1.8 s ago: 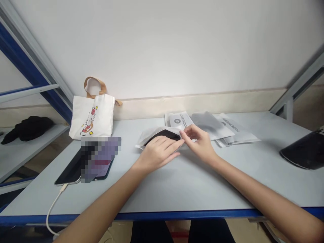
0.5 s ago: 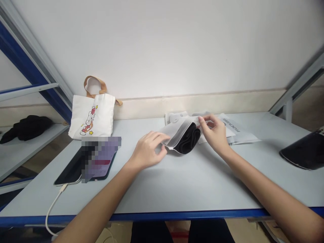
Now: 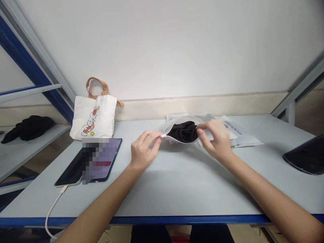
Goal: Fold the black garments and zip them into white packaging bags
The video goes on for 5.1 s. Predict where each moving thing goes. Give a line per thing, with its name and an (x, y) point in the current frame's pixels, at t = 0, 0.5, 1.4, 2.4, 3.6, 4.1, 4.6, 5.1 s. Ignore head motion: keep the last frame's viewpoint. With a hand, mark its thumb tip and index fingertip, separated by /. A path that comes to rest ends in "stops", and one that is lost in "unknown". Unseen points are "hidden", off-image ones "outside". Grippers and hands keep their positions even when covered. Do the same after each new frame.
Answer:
white zip packaging bag: (182, 129) (175, 133) (175, 134) (167, 138) (177, 139) (160, 131) (156, 137) (165, 137)
black garment: (183, 132) (177, 135) (178, 133) (177, 136) hidden hidden hidden hidden
left hand: (160, 138)/(163, 136) (163, 140)/(166, 138) (165, 142)/(169, 140) (170, 149)/(173, 152) (172, 152)/(177, 153) (136, 125)/(134, 121) (172, 140)/(175, 137) (161, 134)/(162, 132)
right hand: (195, 130)/(196, 130) (185, 145)/(177, 145) (180, 146)/(183, 147) (181, 151)/(174, 147) (197, 126)/(193, 125) (190, 132)/(187, 132) (183, 141)/(178, 141) (186, 139)/(182, 139)

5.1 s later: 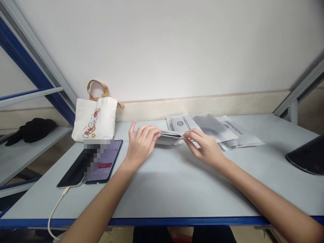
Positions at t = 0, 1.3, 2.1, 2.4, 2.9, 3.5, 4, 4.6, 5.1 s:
white zip packaging bag: (165, 138) (169, 138) (171, 139) (173, 137) (152, 122) (142, 128) stops
white zip packaging bag: (182, 126) (182, 126) (182, 126) (182, 126) (182, 126) (186, 128) (185, 139) (187, 137) (207, 135)
left hand: (161, 135)/(162, 134) (162, 138)/(164, 138) (165, 139)/(167, 140) (163, 140)/(162, 136) (143, 135)/(149, 123) (159, 141)/(160, 133) (174, 152)/(178, 152) (173, 150)/(178, 148) (163, 138)/(164, 138)
right hand: (186, 140)/(182, 140) (188, 138)/(186, 130) (189, 135)/(185, 133) (197, 129)/(194, 127) (194, 136)/(186, 130) (186, 139)/(180, 138) (183, 150)/(178, 148) (189, 152)/(178, 152) (236, 130)/(231, 130)

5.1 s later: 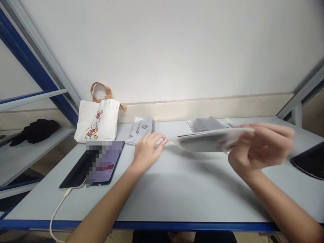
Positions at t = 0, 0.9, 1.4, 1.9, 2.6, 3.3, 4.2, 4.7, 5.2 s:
white zip packaging bag: (210, 140) (186, 150) (201, 149) (192, 148) (182, 130) (179, 132) stops
black garment: (205, 142) (174, 142) (185, 158) (180, 162) (172, 157) (168, 158) (174, 154) (175, 162) (189, 170)
left hand: (165, 141)/(165, 141) (157, 142)/(160, 136) (186, 164)/(180, 152) (175, 163)/(177, 155) (161, 148)/(156, 132) unknown
right hand: (239, 135)/(234, 134) (205, 141)/(204, 143) (206, 151)/(202, 151) (192, 163)/(190, 158) (194, 139)/(191, 136) (194, 139)/(191, 136) (189, 143)/(187, 139) (188, 153)/(181, 144) (187, 146)/(185, 145)

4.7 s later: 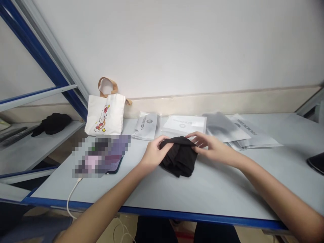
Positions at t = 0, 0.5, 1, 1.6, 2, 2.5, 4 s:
black garment: (179, 156) (193, 164) (196, 164) (184, 179) (193, 192) (205, 186) (198, 181)
left hand: (171, 143)/(173, 142) (166, 141)/(168, 140) (171, 164)/(171, 146) (173, 161)/(178, 143) (179, 163)/(185, 151) (182, 169)/(191, 158) (167, 176)/(169, 152)
right hand: (192, 148)/(186, 139) (192, 140)/(189, 140) (201, 146)/(194, 145) (199, 192)/(187, 184) (222, 182)/(209, 189) (187, 158)/(184, 146) (199, 175)/(192, 145)

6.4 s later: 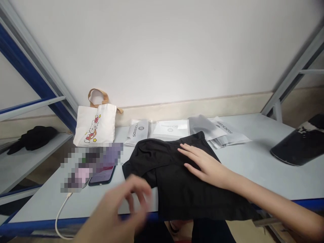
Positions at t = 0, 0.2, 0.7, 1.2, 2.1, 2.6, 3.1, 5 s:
black garment: (187, 177) (188, 176) (195, 176) (192, 177) (186, 176) (186, 178) (185, 166) (198, 162)
right hand: (186, 165)/(177, 150) (168, 174)/(162, 153) (189, 135)/(183, 130) (201, 139)/(198, 136) (213, 153)/(208, 155) (233, 213)/(220, 186) (214, 157)/(210, 155) (176, 181)/(174, 172)

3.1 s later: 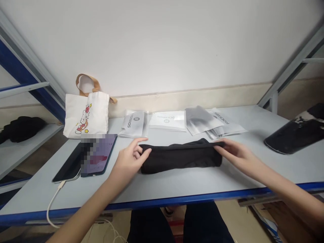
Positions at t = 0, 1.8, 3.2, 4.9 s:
white zip packaging bag: (168, 120) (168, 120) (169, 127) (174, 124)
black garment: (181, 157) (194, 153) (182, 189) (166, 150)
left hand: (149, 153)/(147, 145) (212, 153)/(217, 145) (175, 209)/(187, 185) (163, 148)/(172, 141)
right hand: (210, 148)/(207, 146) (172, 171)/(170, 163) (180, 135)/(172, 133) (174, 134)/(166, 134)

